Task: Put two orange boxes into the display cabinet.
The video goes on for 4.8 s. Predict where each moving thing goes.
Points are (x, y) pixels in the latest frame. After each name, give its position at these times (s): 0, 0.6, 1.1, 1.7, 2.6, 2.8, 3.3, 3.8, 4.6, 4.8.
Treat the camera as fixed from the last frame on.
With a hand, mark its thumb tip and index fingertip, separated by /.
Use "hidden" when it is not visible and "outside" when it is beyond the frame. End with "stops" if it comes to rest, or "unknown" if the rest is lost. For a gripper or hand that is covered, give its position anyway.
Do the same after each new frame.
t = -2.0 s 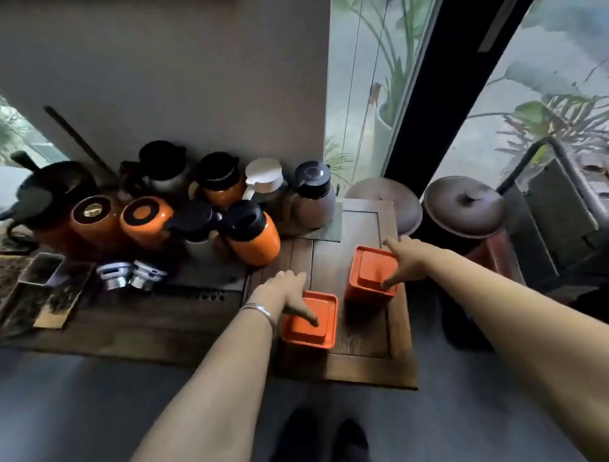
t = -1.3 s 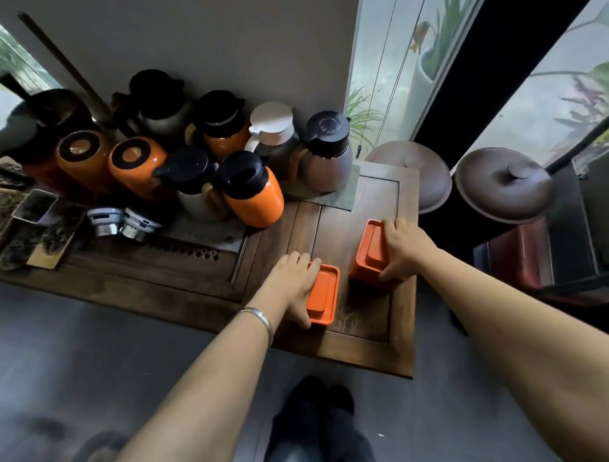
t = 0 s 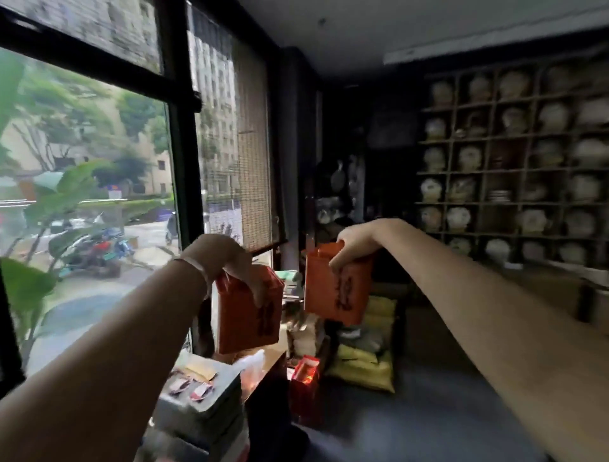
orange tea tin with black characters: (248, 312) (476, 254) (472, 234) (477, 220) (490, 202) (491, 199) (496, 209) (491, 219) (489, 222) (489, 224)
orange tea tin with black characters: (338, 284) (553, 264) (518, 237) (519, 218) (519, 205) (516, 202) (514, 210) (507, 220) (503, 225) (503, 227)
left hand: (260, 311)/(237, 297) (482, 255)/(464, 246) (477, 232)/(467, 230) (481, 217)/(476, 217) (493, 201)/(489, 199) (493, 198)/(490, 197) (497, 208)/(493, 208) (493, 219)/(490, 217) (490, 223)/(490, 218) (491, 225)/(490, 221)
right hand: (326, 271)/(339, 265) (543, 252)/(546, 253) (512, 229)/(517, 230) (515, 212)/(520, 209) (515, 200)/(521, 197) (513, 198)/(517, 196) (512, 207)/(513, 207) (507, 217)/(503, 216) (502, 223)/(497, 216) (502, 224)/(496, 218)

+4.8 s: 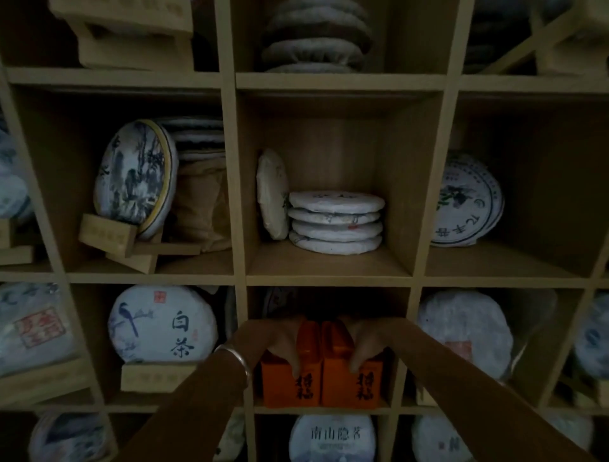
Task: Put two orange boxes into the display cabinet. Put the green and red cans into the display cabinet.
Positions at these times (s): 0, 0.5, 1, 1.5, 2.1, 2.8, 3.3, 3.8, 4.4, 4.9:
orange tea tin with black characters: (352, 373) (351, 371) (351, 371) (351, 370) (350, 360) stops
left hand: (299, 377)/(310, 329) (296, 377)/(307, 325) (294, 377)/(310, 324) (299, 378)/(309, 315) (304, 344)/(304, 307) (395, 403)/(394, 356) unknown
right hand: (349, 369)/(334, 313) (349, 370)/(329, 317) (351, 369)/(330, 314) (348, 374)/(332, 308) (314, 352)/(307, 304) (471, 399)/(473, 343) unknown

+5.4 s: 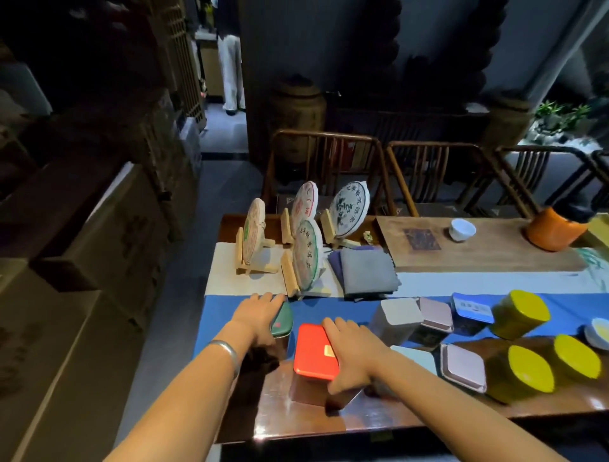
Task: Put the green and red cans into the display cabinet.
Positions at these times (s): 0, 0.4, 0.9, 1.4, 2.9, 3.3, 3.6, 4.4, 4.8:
green and white tea can: (274, 331) (233, 359) outside hidden hidden hidden hidden hidden hidden
large red tea can: (322, 366) (315, 366) (117, 391) hidden hidden hidden hidden hidden hidden
left hand: (274, 338)/(281, 295) (238, 363)/(238, 311) outside unknown
right hand: (328, 385)/(324, 331) (311, 373)/(308, 326) (81, 413)/(62, 339) unknown

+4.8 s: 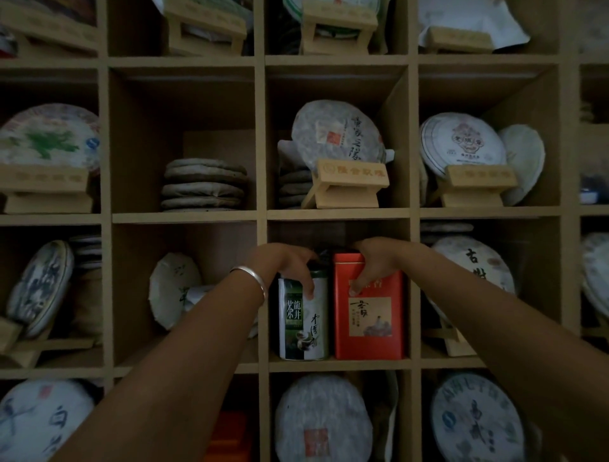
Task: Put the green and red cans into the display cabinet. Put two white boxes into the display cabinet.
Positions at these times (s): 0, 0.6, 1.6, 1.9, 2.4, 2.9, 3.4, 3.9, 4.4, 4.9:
left hand: (311, 298)/(316, 268) (313, 297)/(319, 269) (314, 308)/(322, 261) (314, 307)/(321, 260) (314, 308)/(322, 256) (333, 274)/(330, 243) (510, 379)/(508, 354) unknown
right hand: (350, 294)/(346, 264) (349, 295)/(345, 263) (367, 303)/(355, 248) (368, 301)/(355, 249) (368, 302)/(354, 245) (382, 272)/(378, 231) outside/(595, 341) unknown

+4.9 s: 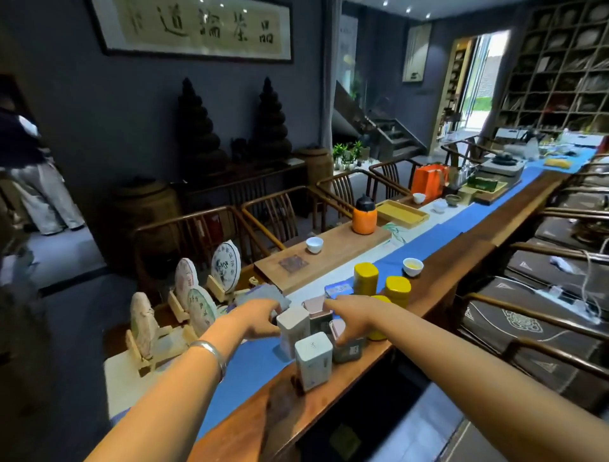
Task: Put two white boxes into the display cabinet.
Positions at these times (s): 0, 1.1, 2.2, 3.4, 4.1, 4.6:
greenish-white tea tin with round emblem: (314, 360) (308, 356) outside hidden hidden hidden
right hand: (335, 342)/(325, 309) (311, 361)/(305, 338) outside unknown

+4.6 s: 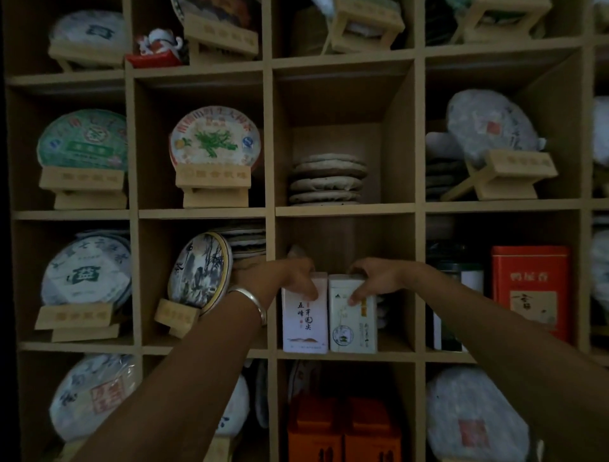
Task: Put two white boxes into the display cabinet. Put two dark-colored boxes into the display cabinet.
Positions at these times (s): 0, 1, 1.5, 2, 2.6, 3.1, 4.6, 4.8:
left hand: (313, 295)/(309, 276) (309, 309)/(316, 273) (309, 307)/(317, 271) (313, 311)/(318, 264) (309, 312)/(319, 271) (309, 313)/(319, 271) unknown
right hand: (350, 304)/(346, 280) (350, 303)/(342, 276) (349, 302)/(341, 274) (346, 309)/(347, 263) (353, 314)/(349, 274) (355, 313)/(351, 273) unknown

